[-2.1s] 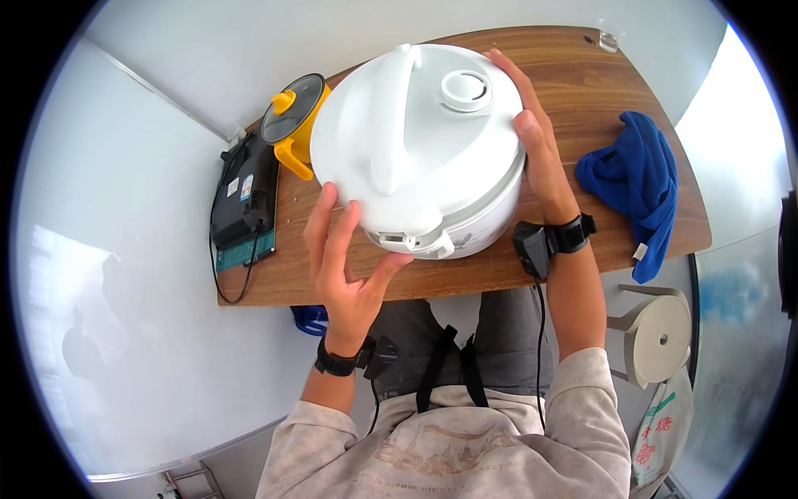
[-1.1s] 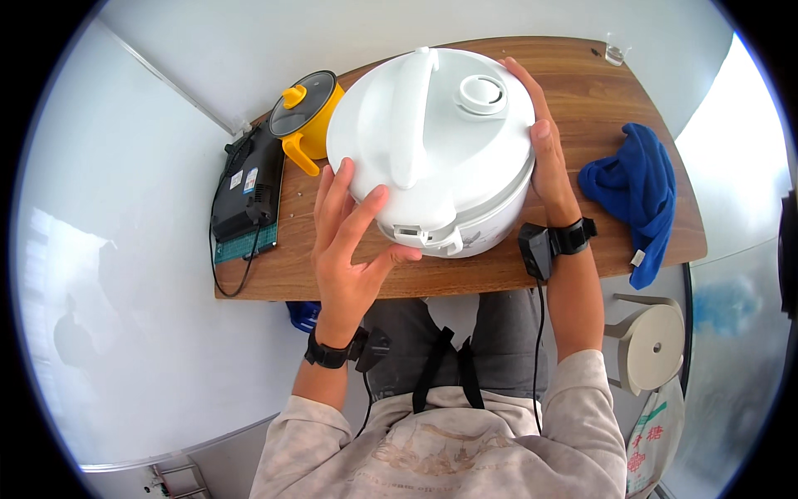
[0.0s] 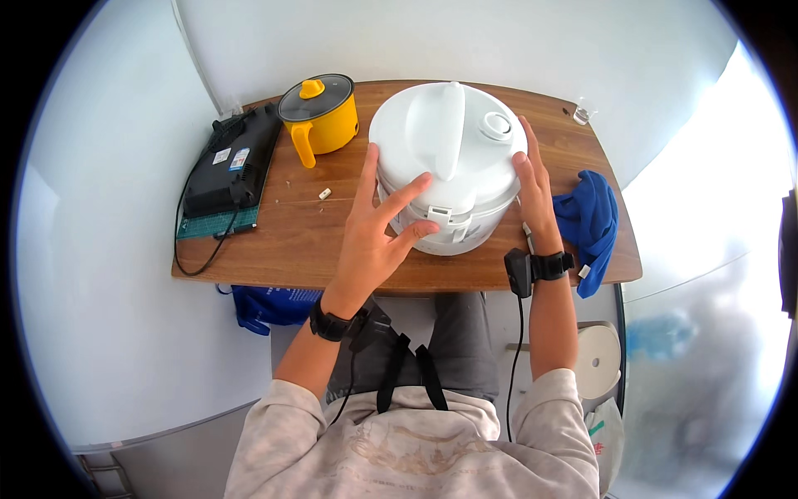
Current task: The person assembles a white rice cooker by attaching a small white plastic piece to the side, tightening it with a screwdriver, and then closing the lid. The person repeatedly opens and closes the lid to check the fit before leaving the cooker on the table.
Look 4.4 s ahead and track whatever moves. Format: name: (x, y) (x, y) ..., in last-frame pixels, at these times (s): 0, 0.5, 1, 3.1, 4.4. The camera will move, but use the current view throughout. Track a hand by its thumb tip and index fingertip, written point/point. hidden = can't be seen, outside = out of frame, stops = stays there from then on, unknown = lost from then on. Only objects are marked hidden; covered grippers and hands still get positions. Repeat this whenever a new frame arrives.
white rice cooker lid: (446, 143) (448, 145) (448, 143) (449, 147) (459, 91)
left hand: (441, 233)/(429, 179) (442, 228)/(430, 179) (426, 222)/(419, 166) (425, 216)/(419, 186) (381, 70)/(356, 35)
right hand: (517, 152)/(521, 121) (518, 151)/(520, 121) (519, 150)/(517, 119) (524, 151)/(518, 123) (552, 118)/(576, 77)

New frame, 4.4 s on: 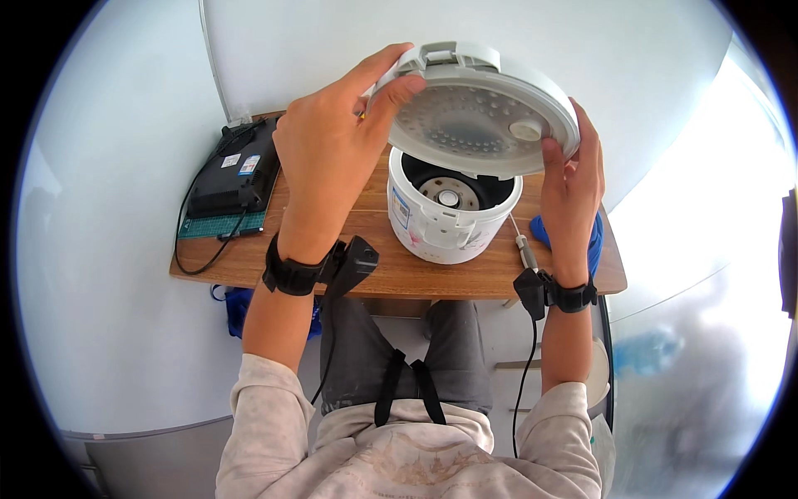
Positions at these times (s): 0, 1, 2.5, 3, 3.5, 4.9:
white rice cooker lid: (476, 112) (464, 171) (458, 164) (458, 160) (460, 159) (456, 134)
white rice cooker body: (449, 218) (449, 218) (449, 218) (449, 218) (449, 218) (444, 197)
left hand: (420, 88)/(399, 57) (418, 208)/(434, 182) (425, 215)/(440, 190) (438, 214)/(442, 183) (439, 205)/(438, 184) (393, 180)/(392, 179)
right hand: (547, 139)/(568, 105) (524, 190)/(533, 161) (525, 172)/(525, 148) (523, 170)/(525, 147) (519, 164)/(523, 142) (470, 210)/(508, 176)

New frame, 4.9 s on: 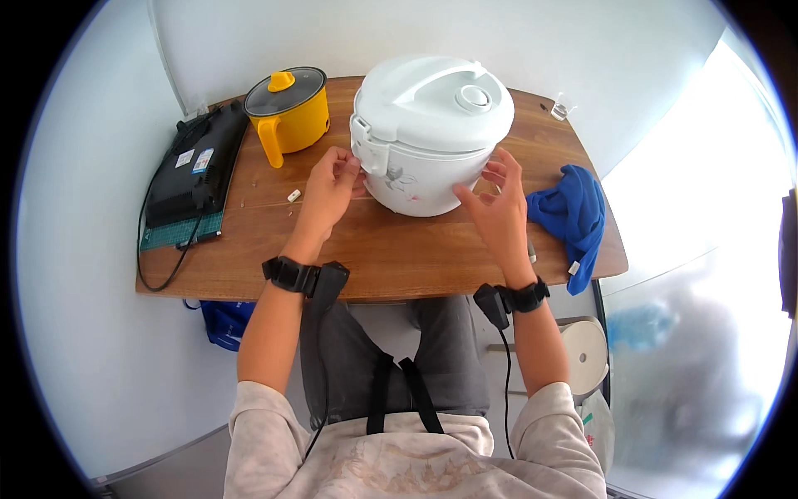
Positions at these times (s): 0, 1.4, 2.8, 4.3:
white rice cooker lid: (433, 102) (439, 42) (438, 52) (429, 41)
white rice cooker body: (421, 177) (430, 87) (431, 89) (422, 84)
left hand: (359, 161)/(360, 160) (407, 119)/(383, 94) (407, 119)/(384, 92) (300, 213)/(297, 208)
right hand: (453, 191)/(497, 149) (442, 104)/(476, 93) (443, 103)/(475, 94) (409, 148)/(407, 123)

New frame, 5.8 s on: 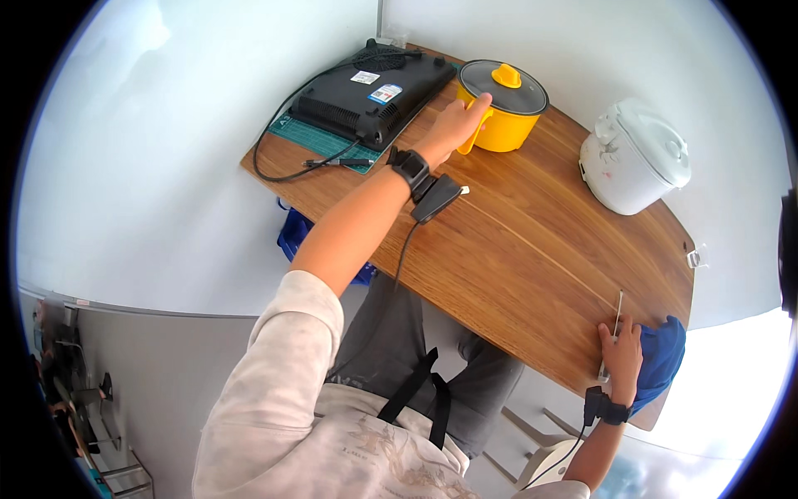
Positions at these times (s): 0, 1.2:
yellow electric pot with glass lid: (501, 106) (555, 309)
left hand: (487, 97)/(477, 120) (525, 287)/(509, 295)

